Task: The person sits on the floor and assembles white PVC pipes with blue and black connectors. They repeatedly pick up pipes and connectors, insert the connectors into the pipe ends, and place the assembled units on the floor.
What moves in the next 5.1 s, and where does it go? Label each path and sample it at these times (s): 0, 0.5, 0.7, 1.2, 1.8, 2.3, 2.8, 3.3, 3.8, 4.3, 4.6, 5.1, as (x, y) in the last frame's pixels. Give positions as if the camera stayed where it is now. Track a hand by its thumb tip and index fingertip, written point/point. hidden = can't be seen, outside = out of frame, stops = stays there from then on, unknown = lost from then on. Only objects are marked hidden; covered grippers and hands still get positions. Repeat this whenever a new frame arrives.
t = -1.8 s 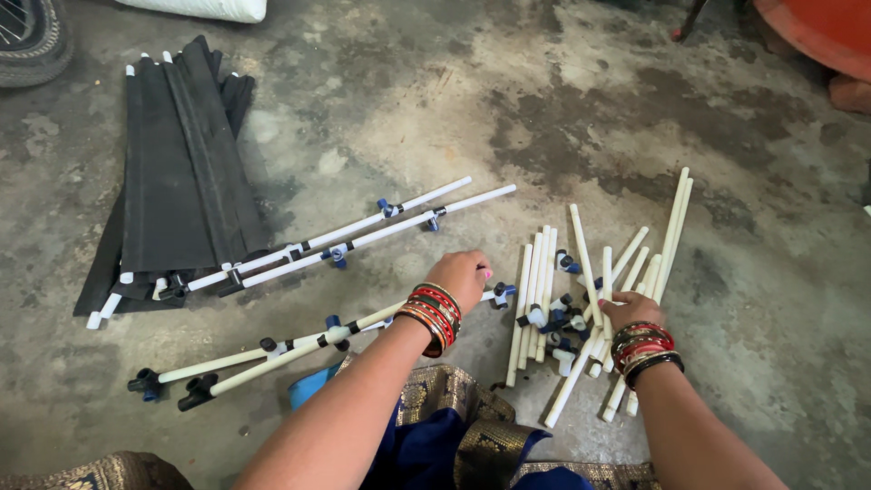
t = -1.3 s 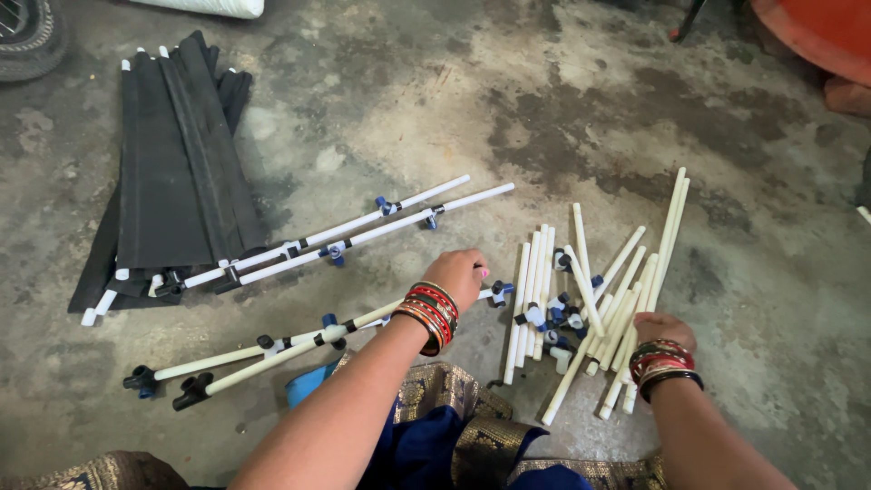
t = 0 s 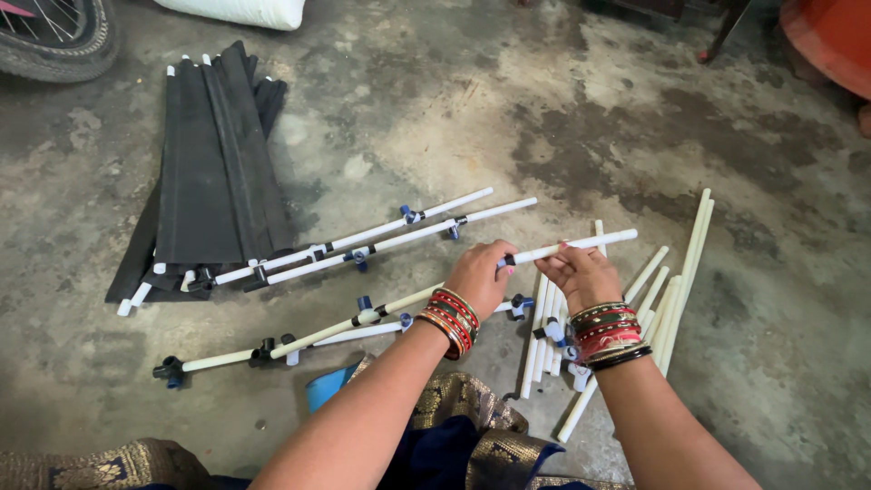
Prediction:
long white pipe assembly with connectors: (370, 316) (361, 310) (356, 299) (340, 296) (357, 239) (347, 245) (343, 256) (349, 275) (344, 267) (333, 299) stops
short white PVC pipe: (574, 246) (574, 246) (568, 251) (529, 263) (549, 288) (547, 276) (539, 269) (546, 254) (542, 266) (538, 269) (539, 266) (539, 262)
left hand: (510, 267)/(511, 254) (501, 272)/(505, 262) (496, 266)/(503, 259) (482, 272)/(485, 264) (503, 280)/(505, 274) (496, 269)/(498, 265) (489, 268)/(495, 261) (493, 268)/(501, 261) (495, 269)/(505, 267) (493, 279)/(491, 276) stops
right hand: (567, 245)/(565, 246) (559, 250)/(556, 250) (555, 252)/(551, 255) (536, 254)/(561, 241) (530, 285)/(528, 299) (534, 271)/(536, 278) (538, 274)/(539, 264) (545, 259)/(549, 253) (574, 243)/(566, 245) (599, 296)/(601, 292) (607, 271)/(603, 264) (610, 262)/(606, 251)

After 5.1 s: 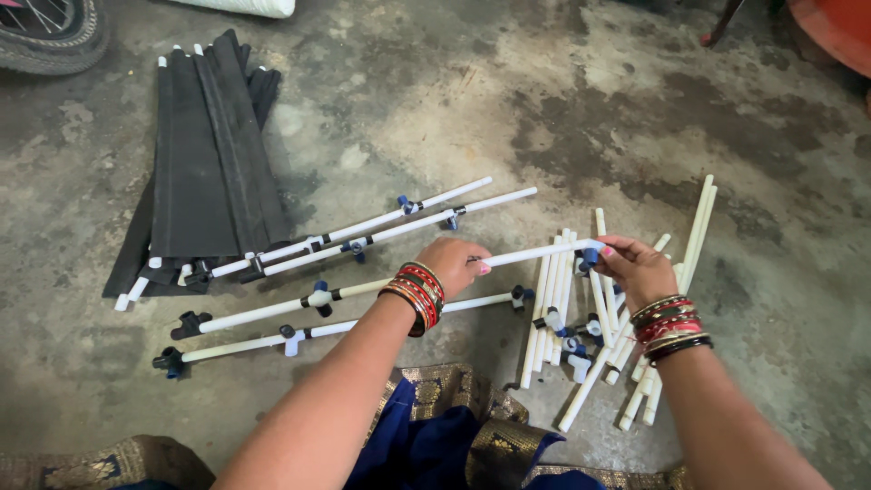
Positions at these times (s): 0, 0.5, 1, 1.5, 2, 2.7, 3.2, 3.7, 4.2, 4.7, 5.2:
blue, white and black pipe connector: (589, 252) (583, 258) (573, 244) (595, 241) (584, 266) (584, 266) hidden hidden hidden hidden hidden
blue and black pipe connector: hidden hidden hidden hidden hidden (605, 284) (610, 237) (604, 234) (589, 226) (629, 254) (608, 244)
right hand: (606, 252)/(601, 242) (597, 249)/(587, 248) (602, 241)/(598, 221) (606, 226)/(600, 243) (605, 292)/(610, 284) (601, 289)/(605, 282) (618, 244)/(616, 243) (609, 251)/(623, 228) (595, 244)/(598, 224) (644, 245)/(632, 231) (607, 246)/(606, 237)

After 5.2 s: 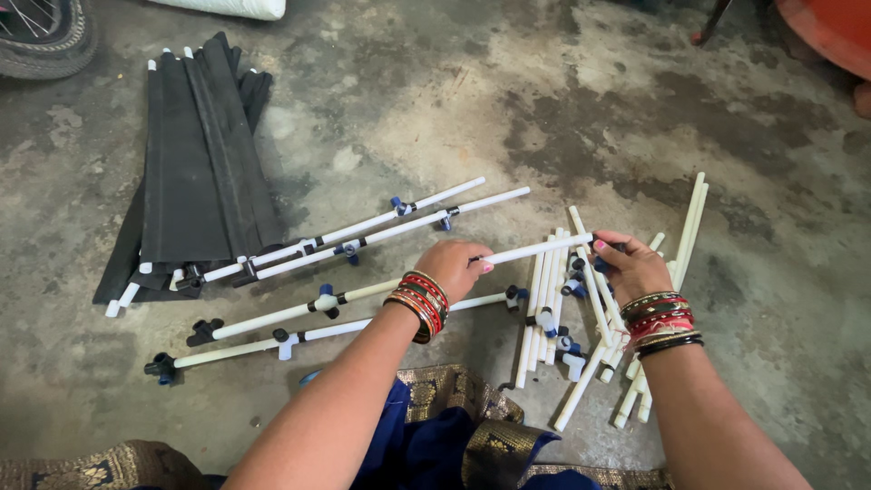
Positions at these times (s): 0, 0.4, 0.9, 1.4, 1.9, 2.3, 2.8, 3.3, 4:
long white pipe assembly with connectors: (332, 301) (324, 287) (320, 301) (328, 312) (331, 314) (330, 316) (325, 318) (319, 307) (325, 305)
short white PVC pipe: (536, 249) (532, 264) (524, 251) (527, 258) (529, 261) (527, 264) (516, 261) (516, 270) (521, 261)
blue and black pipe connector: (602, 244) (600, 253) (629, 248) (585, 276) hidden hidden hidden hidden hidden
white three-way connector with blue and black ends: hidden hidden hidden hidden (589, 285) (591, 288) (570, 256) (563, 266) (570, 247)
left hand: (490, 265)/(488, 260) (488, 271)/(488, 270) (478, 265)/(478, 258) (482, 273)/(482, 270) (485, 276)/(483, 273) (484, 278)/(483, 275) (480, 275)/(478, 272) stops
right hand: (601, 246)/(600, 237) (589, 265)/(589, 255) (615, 239)/(619, 233) (591, 281)/(595, 275) (585, 299)/(588, 285) (581, 298)/(589, 281) (590, 261)/(590, 255) (580, 265)/(573, 258) (584, 238)/(577, 237)

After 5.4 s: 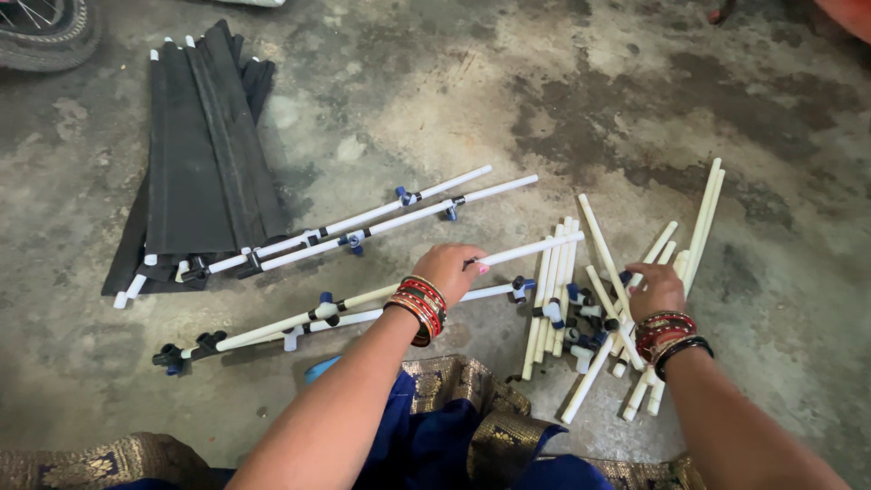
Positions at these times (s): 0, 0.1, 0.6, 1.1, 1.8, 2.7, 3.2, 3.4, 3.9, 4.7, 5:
white three-way connector with blue and black ends: (629, 279) (630, 290) (634, 255) (596, 231) (580, 237) (583, 236) (574, 240) (586, 245) (580, 239) (586, 254) (586, 251)
right hand: (634, 285)/(630, 267) (628, 294)/(617, 269) (647, 258)/(644, 251) (607, 240)/(601, 239) (580, 243)/(581, 219) (600, 224)/(593, 234) (595, 229)/(594, 217) (602, 229)/(598, 243) (598, 230)/(585, 232) (594, 229)/(596, 260) (599, 226)/(600, 260)

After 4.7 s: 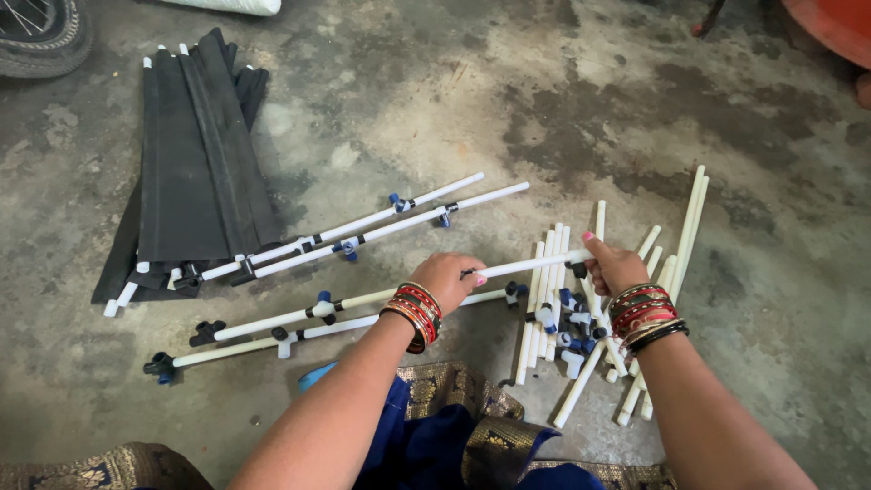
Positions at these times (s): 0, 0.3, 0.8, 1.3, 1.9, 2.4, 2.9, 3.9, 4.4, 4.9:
long white pipe assembly with connectors: (328, 308) (328, 308) (329, 309) (327, 306) (323, 318) (327, 315) (327, 313) (329, 326) (322, 321) (332, 313)
white three-way connector with blue and black ends: (580, 260) (580, 257) (584, 257) (573, 254) (590, 249) (591, 246) (594, 250) (593, 250) (579, 253) (592, 239)
right hand: (588, 236)/(590, 266) (592, 232)/(593, 266) (596, 231)/(594, 265) (589, 243)/(591, 266) (609, 251)/(607, 258) (606, 252)/(594, 259) (607, 253)/(592, 262) (610, 242)/(590, 262) (591, 250)/(581, 269) (610, 240)/(591, 250)

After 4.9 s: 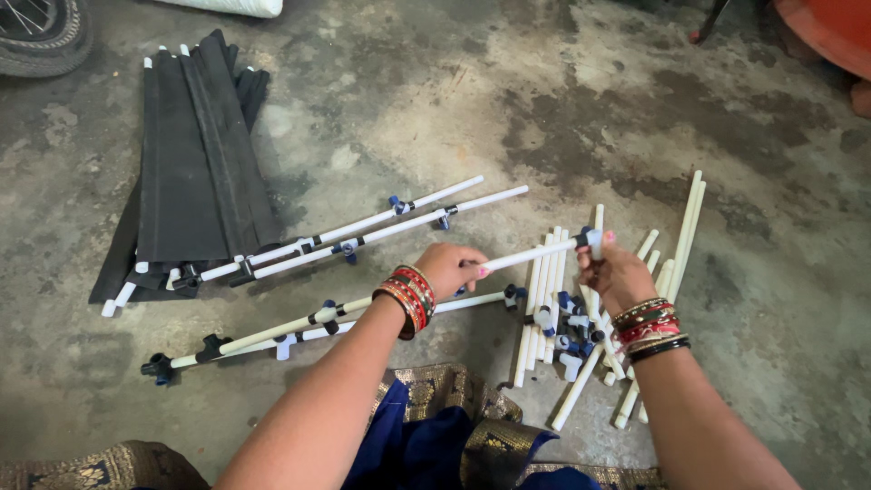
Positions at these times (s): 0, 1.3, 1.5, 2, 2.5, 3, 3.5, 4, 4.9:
white three-way connector with blue and black ends: (589, 241) (586, 245) (589, 240) (596, 230) (593, 237) (594, 245) (612, 293) (610, 289) hidden
dark blue and black pipe connector: hidden hidden hidden hidden hidden hidden (594, 332) (590, 331) (582, 263)
left hand: (486, 269)/(487, 268) (479, 275)/(477, 275) (479, 275)/(477, 275) (481, 270)/(481, 269) (477, 267)/(478, 268) (477, 269)/(477, 270) (483, 278)/(481, 279) stops
right hand: (607, 241)/(589, 252) (584, 260)/(595, 247) (588, 253)/(599, 239) (597, 246)/(611, 232) (607, 237)/(598, 242) (609, 243)/(602, 247) (631, 298)/(624, 300) (585, 344)/(591, 334) (593, 269)/(586, 271)

